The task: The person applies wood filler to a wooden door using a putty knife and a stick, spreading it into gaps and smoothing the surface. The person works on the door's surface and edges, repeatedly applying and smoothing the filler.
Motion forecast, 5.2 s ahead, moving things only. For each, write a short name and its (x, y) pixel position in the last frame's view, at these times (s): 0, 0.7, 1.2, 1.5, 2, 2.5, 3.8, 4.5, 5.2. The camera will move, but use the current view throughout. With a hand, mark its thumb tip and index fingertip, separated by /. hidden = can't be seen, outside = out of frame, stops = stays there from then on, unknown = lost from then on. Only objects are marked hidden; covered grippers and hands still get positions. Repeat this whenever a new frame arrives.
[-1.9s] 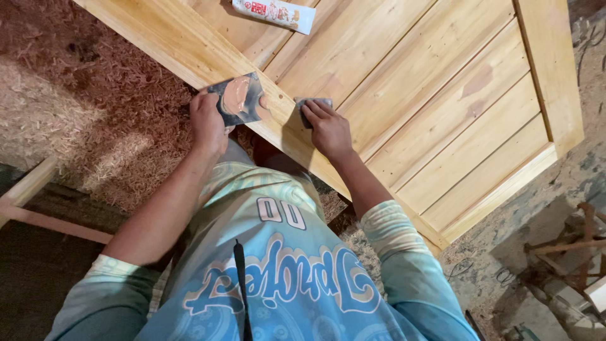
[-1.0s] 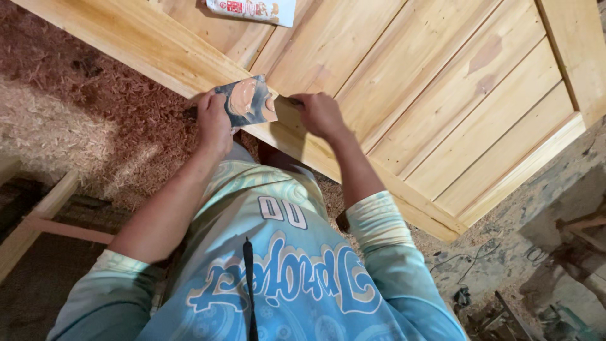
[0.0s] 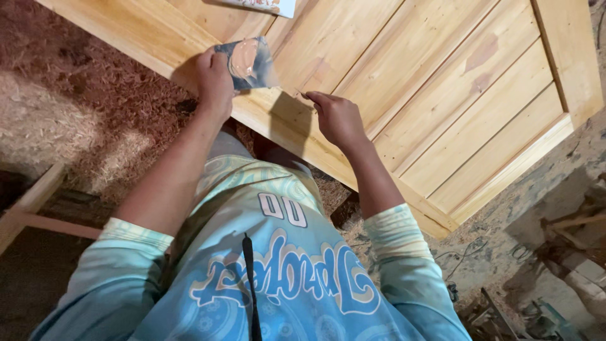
wide metal scraper with a blob of filler: (245, 63) (238, 88) (253, 98) (256, 86) (240, 85) (245, 78) (217, 47) (195, 61) (241, 76)
small dark putty knife blade: (309, 99) (292, 99) (299, 97) (292, 118) (294, 93) (294, 92) (300, 78) (320, 68) (342, 95)
left hand: (225, 58)/(234, 54) (216, 79)/(225, 80) (232, 86)/(241, 86) (232, 78)/(240, 80) (217, 76)/(223, 74) (220, 67)/(228, 68) (191, 41)/(199, 34) (168, 59)/(170, 49) (218, 66)/(226, 61)
right hand: (315, 106)/(305, 98) (301, 109)/(294, 98) (296, 104)/(295, 91) (299, 122)/(294, 108) (303, 104)/(298, 85) (303, 96)/(293, 87) (315, 89)/(305, 72) (329, 79)/(323, 65) (342, 104)/(333, 94)

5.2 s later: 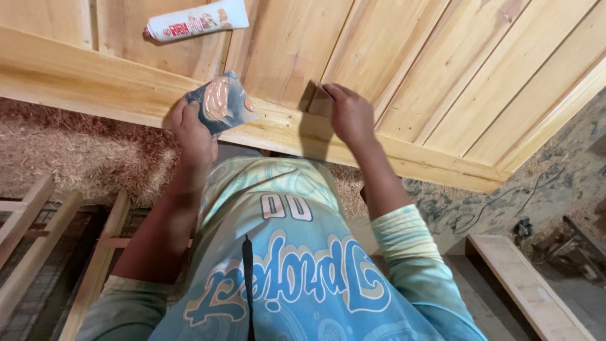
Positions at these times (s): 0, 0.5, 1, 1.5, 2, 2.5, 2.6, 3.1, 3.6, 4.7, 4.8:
wide metal scraper with a blob of filler: (221, 103) (267, 94) (332, 135) (358, 187) (385, 177) (340, 173) (330, 177) (330, 174) (329, 172) (397, 187) (422, 197)
small dark putty knife blade: (327, 92) (330, 145) (410, 167) (464, 124) (424, 209) (409, 138) (408, 139) (400, 139) (406, 124) (448, 200) (470, 215)
left hand: (195, 102)/(201, 94) (246, 83)/(248, 75) (321, 122)/(328, 126) (344, 182)/(352, 174) (374, 165)/(382, 165) (325, 170)/(334, 165) (317, 173)/(324, 170) (314, 172)/(321, 169) (313, 173)/(320, 169) (391, 182)/(392, 181) (418, 187)/(420, 186)
right hand: (328, 102)/(317, 93) (341, 152)/(333, 140) (411, 169)/(410, 157) (459, 129)/(460, 117) (429, 212)/(419, 206) (417, 142)/(406, 134) (410, 144)/(401, 134) (405, 139)/(397, 136) (415, 128)/(407, 119) (452, 207)/(449, 195) (471, 219)/(470, 207)

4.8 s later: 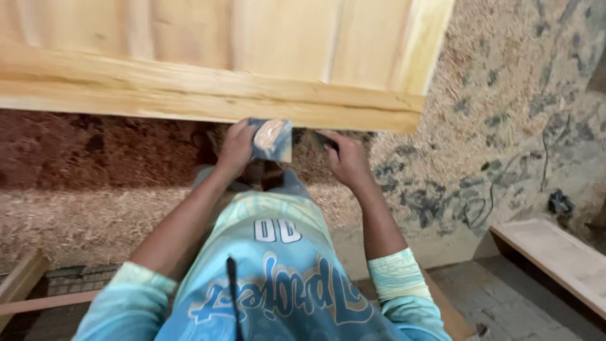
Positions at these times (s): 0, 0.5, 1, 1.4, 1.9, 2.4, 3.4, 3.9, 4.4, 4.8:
wide metal scraper with a blob of filler: (270, 139) (350, 154) (322, 112) (302, 137) (304, 129) (356, 146) (339, 104) (336, 134) (369, 147) (369, 155)
small dark putty knife blade: (324, 139) (370, 168) (383, 140) (359, 125) (382, 115) (399, 151) (397, 119) (417, 115) (404, 142) (397, 147)
left hand: (252, 125)/(261, 126) (341, 137)/(339, 144) (306, 102)/(313, 104) (284, 128)/(292, 128) (285, 122)/(293, 122) (346, 126)/(347, 134) (326, 89)/(331, 95) (325, 122)/(327, 129) (369, 121)/(366, 133) (372, 126)/(368, 140)
right hand: (327, 144)/(319, 128) (381, 176)/(368, 161) (376, 144)/(365, 141) (359, 132)/(350, 122) (382, 131)/(374, 117) (406, 156)/(395, 140) (400, 124)/(394, 115) (416, 132)/(410, 116) (423, 148)/(409, 132) (415, 158)/(399, 144)

